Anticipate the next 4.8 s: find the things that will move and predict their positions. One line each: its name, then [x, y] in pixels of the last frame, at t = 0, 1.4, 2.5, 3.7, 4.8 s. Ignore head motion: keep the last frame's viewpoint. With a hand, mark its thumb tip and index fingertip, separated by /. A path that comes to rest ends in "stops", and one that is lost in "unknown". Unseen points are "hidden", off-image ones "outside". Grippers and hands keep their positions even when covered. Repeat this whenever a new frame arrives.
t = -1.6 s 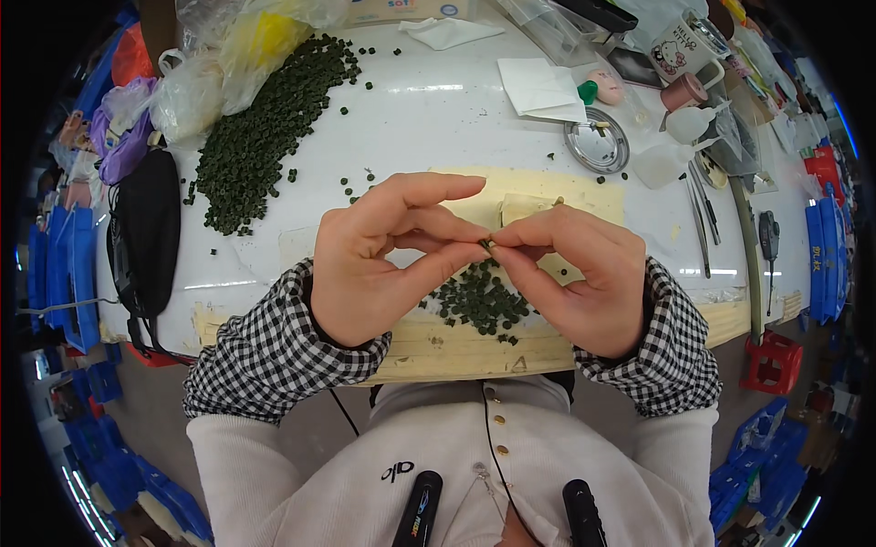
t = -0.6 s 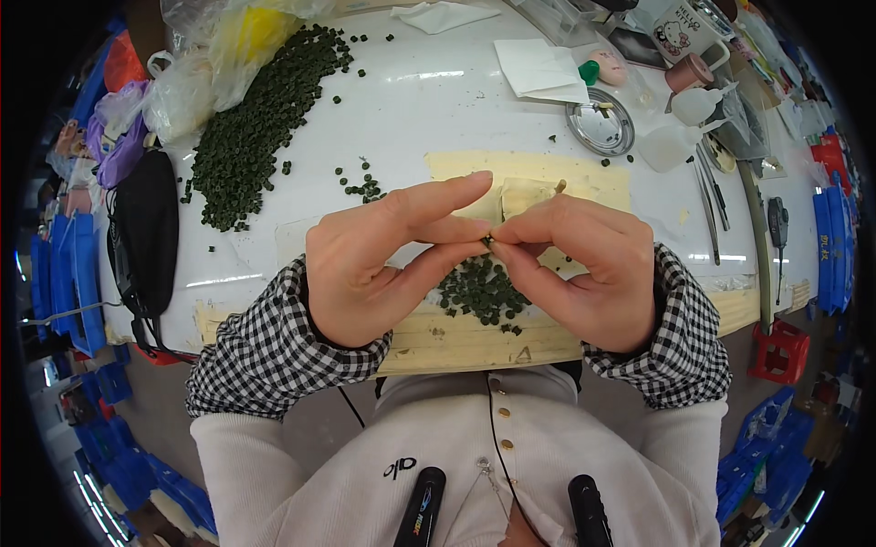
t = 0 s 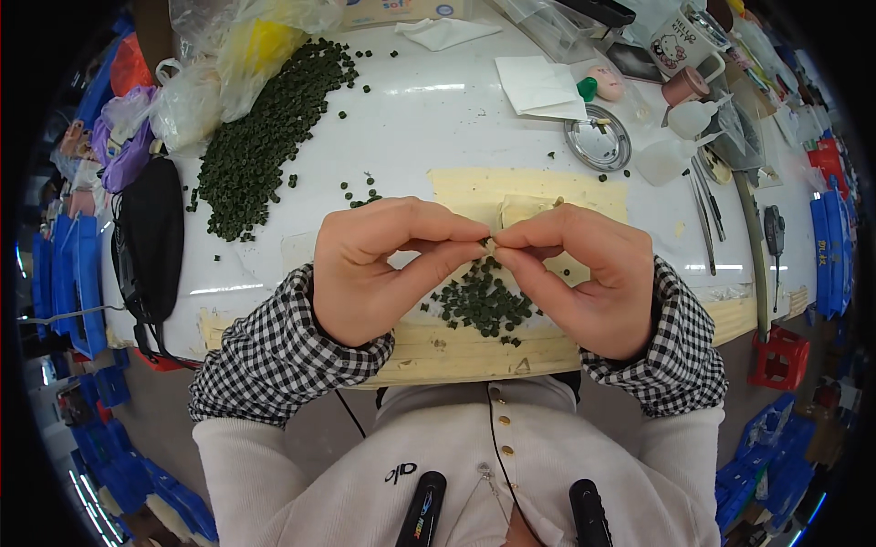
small dark green plastic part: [486, 242] [482, 226] [474, 210] [476, 220] [477, 217]
left hand: [462, 253]/[478, 226] [459, 241]/[467, 221] [454, 237]/[464, 203] [454, 237]/[465, 208] [454, 235]/[465, 215]
right hand: [517, 258]/[511, 238] [510, 265]/[482, 217] [513, 259]/[479, 206] [512, 267]/[480, 216] [612, 211]/[614, 173]

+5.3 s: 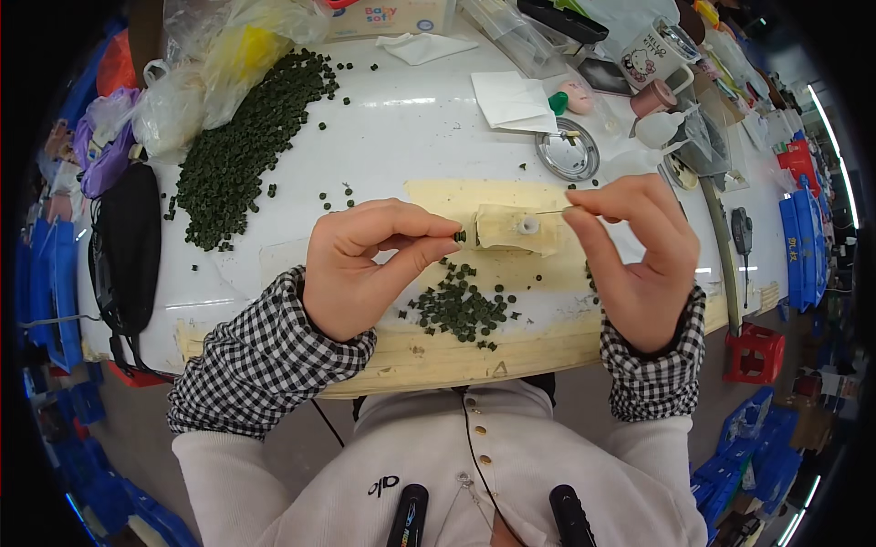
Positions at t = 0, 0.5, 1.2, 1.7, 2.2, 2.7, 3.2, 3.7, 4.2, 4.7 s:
thin glue applicator needle: [556, 211] [514, 227] [546, 206] [533, 218] stops
right hand: [576, 217]/[584, 203] [530, 223]/[515, 206] [564, 199]/[571, 196] [553, 213]/[561, 198] [500, 279]/[476, 224] [496, 277]/[468, 233] [500, 273]/[474, 228] [617, 254]/[619, 245] [599, 238]/[603, 232] [608, 238]/[613, 235]

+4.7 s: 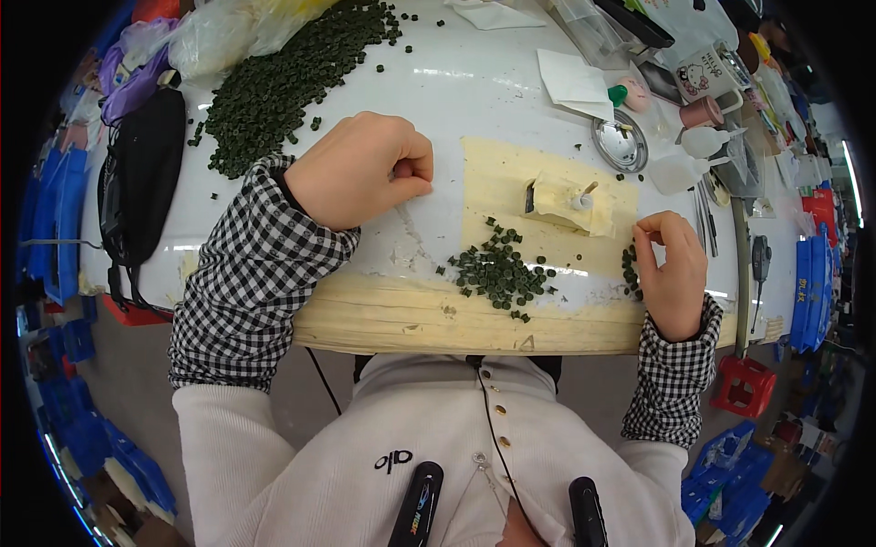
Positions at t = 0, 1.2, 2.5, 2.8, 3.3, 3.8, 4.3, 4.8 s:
small dark green plastic part: hidden [537, 176] [540, 201] [541, 200] [540, 201] [540, 202] [539, 197] [553, 209]
left hand: [416, 188]/[414, 178] [516, 165]/[539, 152] [517, 216]/[525, 193] [518, 219]/[526, 192] [518, 215]/[523, 194] [517, 211]/[522, 191] [519, 203]/[531, 184] [523, 213]/[536, 193]
right hand: [643, 233]/[649, 230] [574, 202]/[583, 180] [563, 216]/[571, 193] [563, 217]/[570, 196] [563, 218]/[569, 198] [564, 216]/[568, 196] [569, 218]/[565, 190] [557, 229]/[556, 197]

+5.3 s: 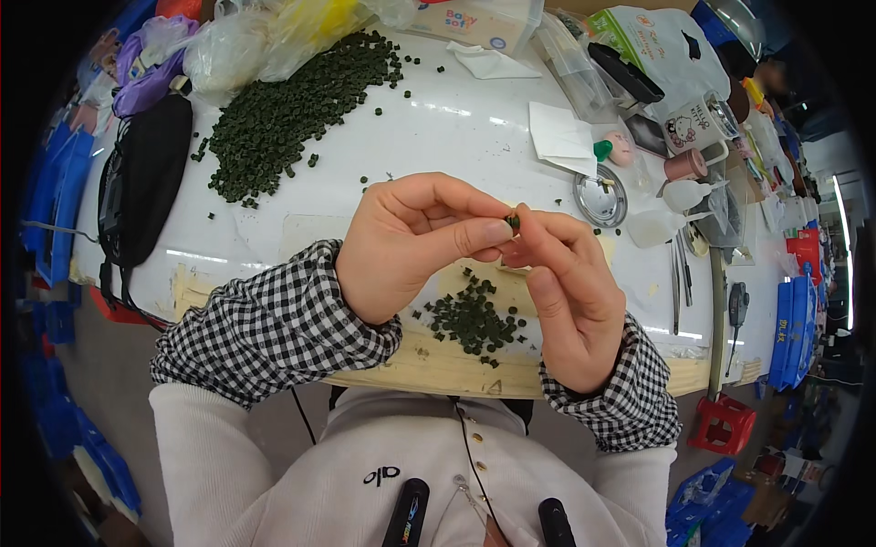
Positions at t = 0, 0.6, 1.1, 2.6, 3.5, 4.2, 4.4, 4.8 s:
thin glue applicator needle: hidden hidden hidden hidden hidden [561, 249] [558, 246] [586, 278]
small dark green plastic part: [512, 223] [519, 249] [516, 247] [509, 238] [509, 236] [509, 236] [507, 237] [515, 269]
left hand: [488, 227]/[499, 212] [497, 245]/[503, 245] [494, 256]/[506, 241] [484, 249]/[503, 228] [484, 247]/[500, 225] [483, 248]/[498, 230] [485, 249]/[500, 229] [490, 276]/[507, 260]
right hand: [533, 273]/[517, 215] [532, 265]/[535, 245] [531, 259]/[534, 246] [522, 277]/[514, 245] [529, 273]/[520, 238] [582, 242]/[590, 231] [565, 249]/[576, 245] [603, 272]/[607, 259]

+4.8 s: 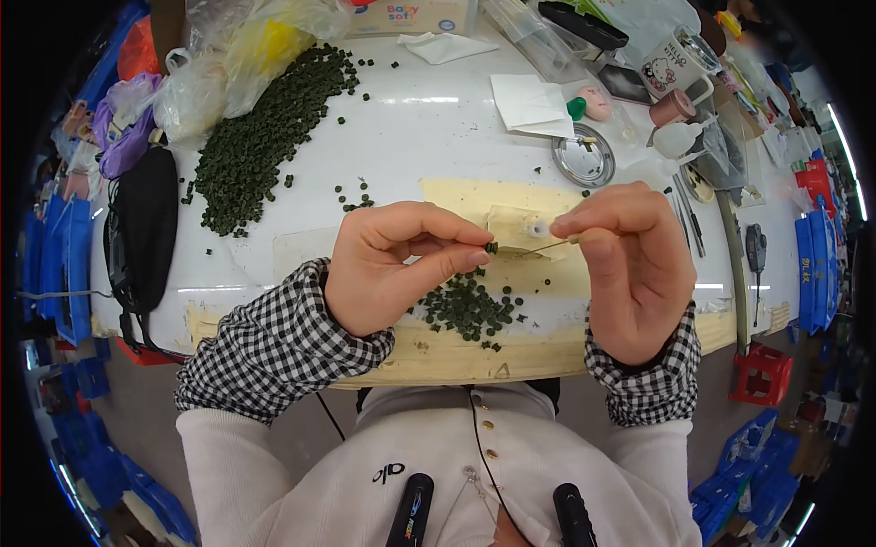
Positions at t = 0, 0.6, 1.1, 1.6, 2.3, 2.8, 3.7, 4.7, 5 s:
thin glue applicator needle: [554, 245] [530, 246] [542, 220] hidden hidden [538, 219] [538, 219] hidden hidden
small dark green plastic part: [491, 248] [495, 258] [488, 246] [478, 224] [469, 228] [381, 217] hidden hidden hidden
small dark green plastic part: hidden hidden hidden hidden hidden hidden [421, 210] [494, 208] [495, 227]
left hand: [467, 260]/[481, 240] [469, 269]/[486, 249] [464, 259]/[476, 239] [456, 240]/[465, 219] [447, 237]/[461, 221] [369, 226]/[374, 214] [407, 209]/[424, 196] [475, 230]/[484, 192] [470, 245]/[487, 222]
right hand: [575, 235]/[577, 220] [556, 235]/[549, 224] [552, 209]/[566, 204] [517, 259]/[495, 219] [548, 224]/[536, 186] [561, 213]/[551, 186] [618, 260]/[618, 252] [533, 222]/[535, 211] [515, 235]/[520, 221]

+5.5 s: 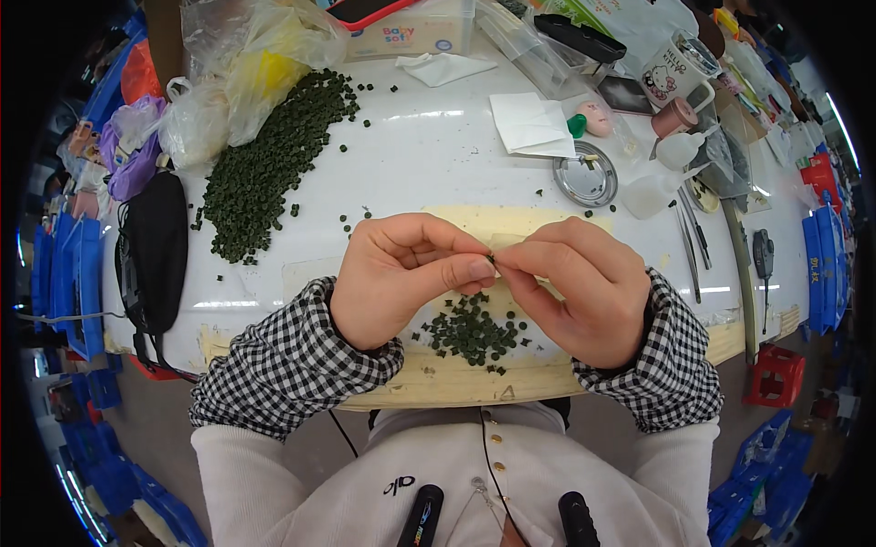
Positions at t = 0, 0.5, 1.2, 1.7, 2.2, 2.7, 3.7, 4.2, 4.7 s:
small dark green plastic part: [490, 257] [489, 253] [484, 245] [483, 246] [495, 258] [492, 254] [510, 260] [486, 231] [479, 223]
left hand: [472, 267]/[480, 254] [472, 265]/[484, 243] [468, 258]/[484, 232] [465, 256]/[478, 227] [470, 264]/[483, 248] [471, 256]/[482, 246] [484, 264]/[500, 257] [464, 240]/[481, 227] [459, 244]/[470, 220]
right hand: [515, 275]/[515, 255] [520, 270]/[515, 247] [524, 258]/[523, 241] [522, 259]/[510, 239] [520, 265]/[506, 238] [517, 268]/[497, 236] [520, 268]/[514, 250] [509, 279]/[486, 226] [511, 272]/[482, 219]

